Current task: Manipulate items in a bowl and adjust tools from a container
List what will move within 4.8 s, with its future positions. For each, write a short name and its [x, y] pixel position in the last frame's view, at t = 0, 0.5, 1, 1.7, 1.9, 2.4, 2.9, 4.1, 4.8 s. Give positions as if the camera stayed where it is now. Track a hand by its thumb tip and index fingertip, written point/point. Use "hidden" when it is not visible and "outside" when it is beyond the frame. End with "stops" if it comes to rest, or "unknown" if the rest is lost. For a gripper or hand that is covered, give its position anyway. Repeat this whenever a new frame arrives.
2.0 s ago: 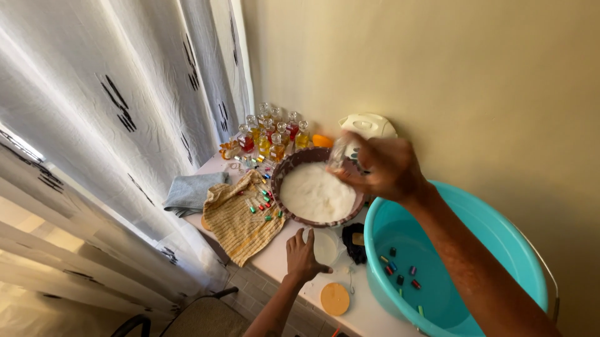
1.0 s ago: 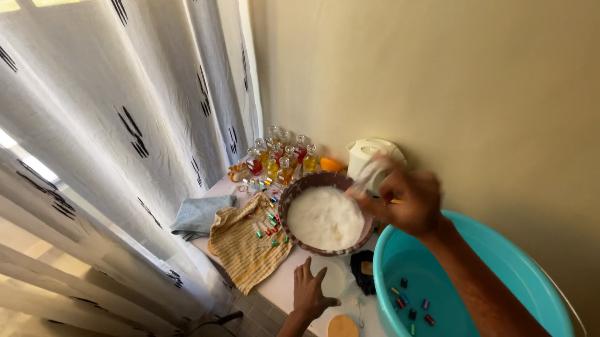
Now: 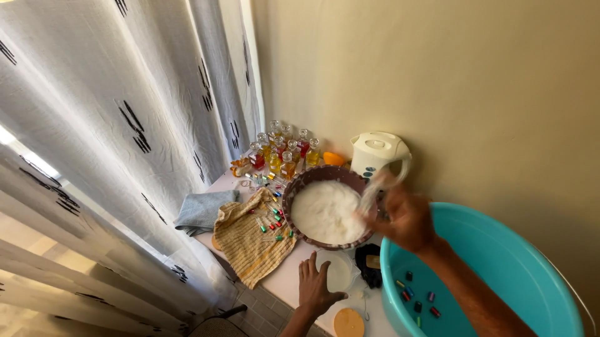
small clear glass bottle: [370, 196] [398, 177] [403, 173] [398, 188] [385, 211] [414, 191] [400, 184] [339, 252] [316, 252]
left hand: [349, 297]/[329, 264] [346, 299]/[320, 256] [345, 298]/[313, 247] [346, 294]/[317, 249] [342, 295]/[320, 244] [342, 299]/[327, 251] [341, 293]/[321, 249] [340, 259]/[337, 247] [323, 253]/[317, 246]
right hand: [361, 217]/[377, 187] [384, 190]/[410, 163] [392, 179]/[410, 164] [384, 202]/[410, 170] [370, 230]/[398, 193] [408, 204]/[430, 177] [387, 193]/[415, 170] [350, 242]/[338, 259] [340, 250]/[335, 255]

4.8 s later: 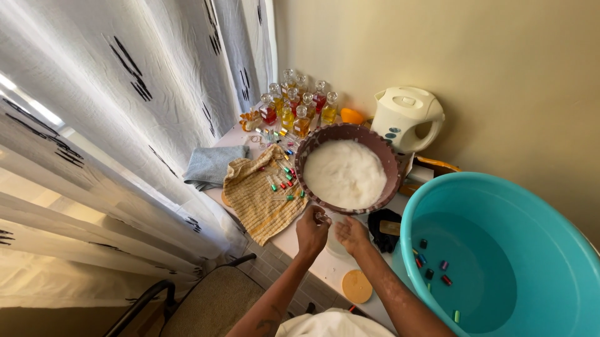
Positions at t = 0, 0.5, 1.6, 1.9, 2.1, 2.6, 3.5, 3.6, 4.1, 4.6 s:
small clear glass bottle: [322, 219] [341, 227] hidden hidden hidden hidden [350, 238] [350, 238] [348, 229] [351, 205]
left hand: [330, 221]/[324, 213] [338, 241]/[338, 228] [344, 243]/[344, 243] [343, 243]/[343, 242] [342, 243]/[344, 239] [342, 244]/[343, 236] [347, 238]/[344, 233] [348, 237]/[344, 233] [351, 235]/[347, 226] [349, 208]/[350, 195]
right hand: [348, 215]/[342, 220] [353, 223]/[353, 221] [374, 228]/[374, 226] [375, 228]/[375, 226] [376, 231]/[374, 228] [373, 232]/[373, 228] [344, 250]/[355, 225] [343, 250]/[356, 227] [342, 245]/[352, 215] [342, 226]/[353, 184]

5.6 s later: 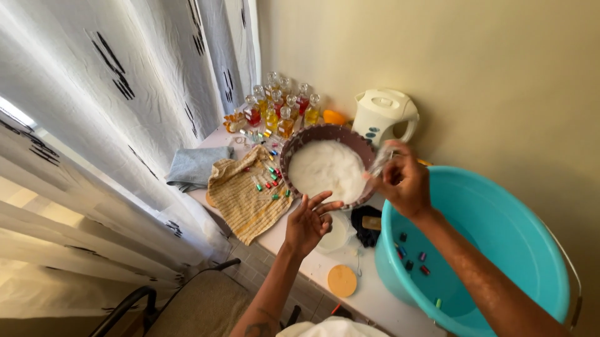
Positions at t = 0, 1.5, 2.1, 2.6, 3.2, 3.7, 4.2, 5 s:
small clear glass bottle: [380, 161] [417, 107] [365, 166] [363, 175] [432, 156] [414, 161] [411, 174] [390, 174]
left hand: [304, 195]/[330, 193] [346, 247]/[332, 218] [348, 252]/[333, 219] [345, 249]/[332, 211] [367, 185]/[359, 173] [374, 166]/[368, 163] [380, 176]/[369, 174] [346, 264]/[344, 212]
right hand: [366, 176]/[388, 144] [395, 117]/[438, 86] [356, 181]/[374, 150] [359, 191]/[369, 161] [410, 158]/[449, 133] [401, 175]/[430, 142] [394, 187]/[424, 159] [380, 191]/[396, 158]

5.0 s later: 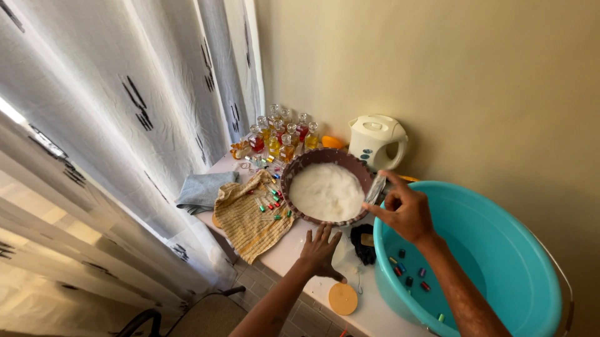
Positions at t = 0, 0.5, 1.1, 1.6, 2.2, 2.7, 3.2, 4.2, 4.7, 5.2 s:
small clear glass bottle: [375, 189] [370, 189] [380, 173] [357, 184] [390, 171] [391, 161] [364, 167] [378, 164] [368, 170] [344, 226]
left hand: [344, 283]/[340, 232] [340, 283]/[341, 236] [347, 283]/[344, 239] [346, 272]/[339, 235] [345, 269]/[340, 233] [344, 272]/[338, 238] [345, 273]/[338, 241] [345, 272]/[338, 244] [344, 274]/[337, 248] [326, 212]/[339, 223]
right hand: [367, 205]/[379, 174] [362, 205]/[374, 173] [369, 188]/[386, 157] [354, 198]/[364, 169] [374, 187]/[403, 156] [378, 176]/[403, 144] [358, 183]/[373, 150] [368, 178]/[384, 148] [356, 181]/[376, 152] [336, 239]/[348, 211]

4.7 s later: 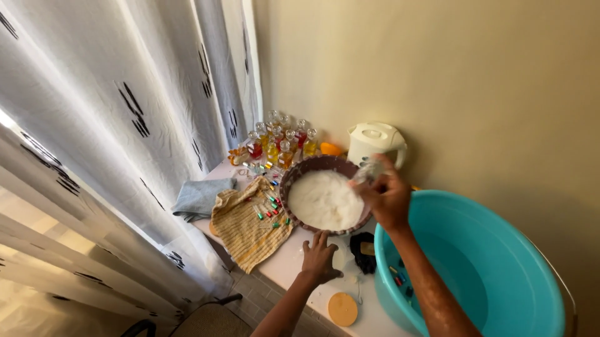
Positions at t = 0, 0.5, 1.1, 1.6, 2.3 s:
small clear glass bottle: [367, 172] [342, 228] [328, 257] [326, 260] hidden
left hand: [342, 277]/[335, 250] [325, 215]/[337, 225] [331, 246]/[332, 258] [328, 251]/[330, 262] [330, 272]/[325, 259]
right hand: [355, 183]/[375, 155] [335, 241]/[346, 213] [325, 261]/[334, 243] [335, 255]/[332, 261] [340, 255]/[339, 256]

